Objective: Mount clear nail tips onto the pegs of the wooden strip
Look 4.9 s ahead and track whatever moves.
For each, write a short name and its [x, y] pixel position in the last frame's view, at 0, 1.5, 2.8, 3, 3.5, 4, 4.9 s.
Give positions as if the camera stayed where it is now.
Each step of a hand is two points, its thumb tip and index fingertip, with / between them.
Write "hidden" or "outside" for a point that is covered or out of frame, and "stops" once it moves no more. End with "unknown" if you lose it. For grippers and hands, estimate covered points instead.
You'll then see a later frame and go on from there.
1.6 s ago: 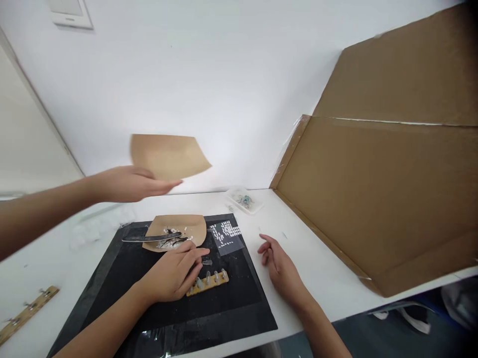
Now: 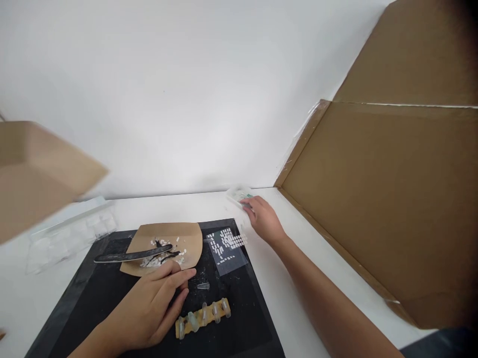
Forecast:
clear nail tip: [243, 204] [247, 215] [239, 224] [238, 220] [249, 200] [251, 198] hidden
left hand: [180, 288]/[196, 273] [180, 287]/[195, 269] [186, 331]/[184, 297] [185, 328]/[183, 297] [185, 328]/[182, 301] stops
right hand: [246, 207]/[240, 202] [249, 217]/[249, 216] [236, 223]/[238, 219] [239, 220]/[239, 222] [251, 199]/[247, 200] [255, 198]/[252, 198] [220, 216]/[220, 209]

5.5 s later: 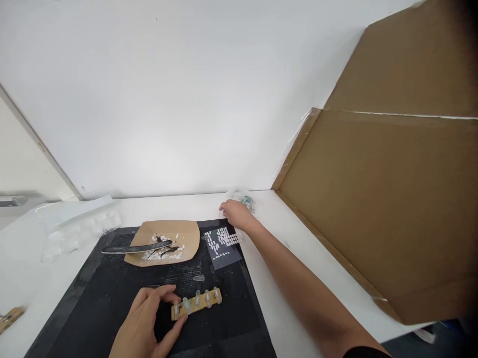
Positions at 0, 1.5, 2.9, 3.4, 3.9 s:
right hand: [221, 216]/[221, 209] [278, 231]/[284, 215] [275, 290]/[264, 262] [278, 286]/[275, 253] [268, 296]/[263, 257]

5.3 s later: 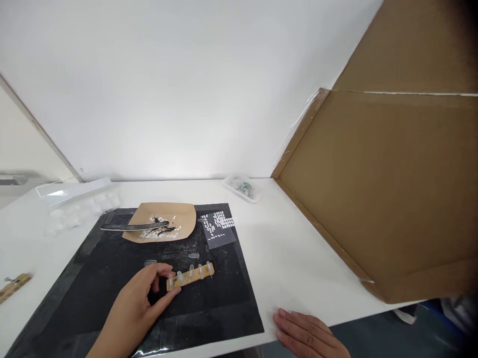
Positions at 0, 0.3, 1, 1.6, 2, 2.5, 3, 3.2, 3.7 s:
clear nail tip: hidden [271, 305] [275, 283] [275, 269] [275, 269] [276, 270] [269, 239] [254, 186] [240, 182]

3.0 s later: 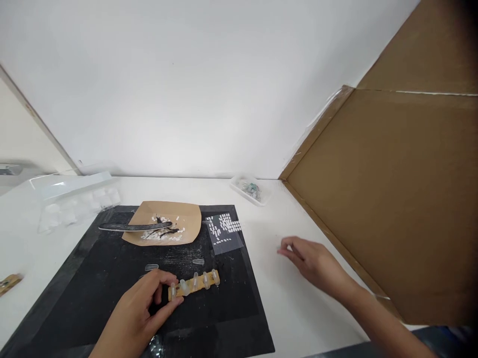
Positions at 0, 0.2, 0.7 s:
clear nail tip: [280, 249] [265, 189] [248, 184]
right hand: [279, 247]/[283, 251] [265, 190]/[268, 195] [249, 184]/[248, 185]

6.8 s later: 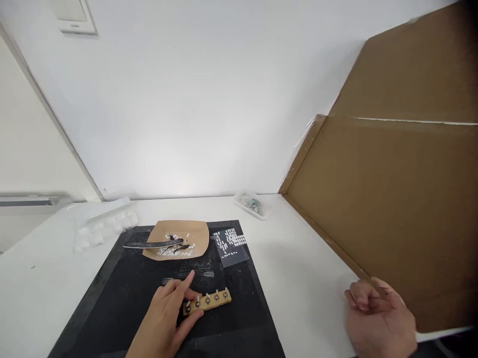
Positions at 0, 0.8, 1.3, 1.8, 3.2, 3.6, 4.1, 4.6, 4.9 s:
gray nail file: [152, 245] [152, 245] [152, 245] [152, 245] [160, 249] [163, 250] [169, 239] [185, 254] [195, 261]
brown paper tray with scraps: [176, 240] [176, 240] [176, 240] [176, 240] [176, 240] [186, 245] [184, 247] [181, 245] [181, 245]
clear nail tip: [167, 281] [167, 281] [164, 291] [205, 243] [213, 235] [210, 241] [207, 243] [206, 247] [205, 253]
left hand: [194, 306]/[194, 271] [156, 298]/[160, 283] [157, 296]/[160, 296] [196, 251]/[199, 255] [190, 271]/[185, 265] [175, 250]/[176, 246] [174, 239]/[176, 237] [193, 248]/[192, 261] [199, 258]/[202, 271]

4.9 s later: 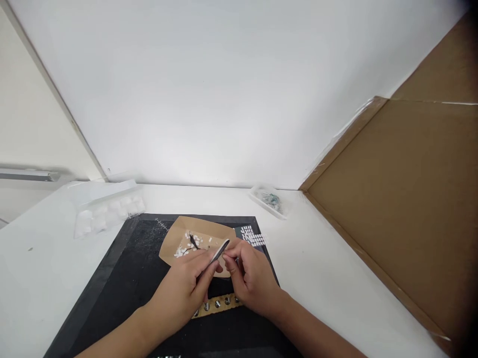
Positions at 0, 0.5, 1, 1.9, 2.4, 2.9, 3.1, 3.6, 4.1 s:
gray nail file: [211, 262] [212, 256] [211, 255] [210, 251] [212, 252] [214, 248] [214, 252] stops
clear nail tip: [223, 255] [223, 250] [223, 248] stops
left hand: [218, 261]/[219, 276] [215, 263]/[219, 271] [213, 261]/[222, 263] [210, 259]/[221, 257] [213, 260]/[228, 251] [214, 257]/[224, 258] [216, 260]/[224, 263] [216, 259]/[216, 274] [215, 259]/[220, 270]
right hand: [227, 255]/[228, 261] [228, 252]/[229, 260] [229, 248]/[229, 256] stops

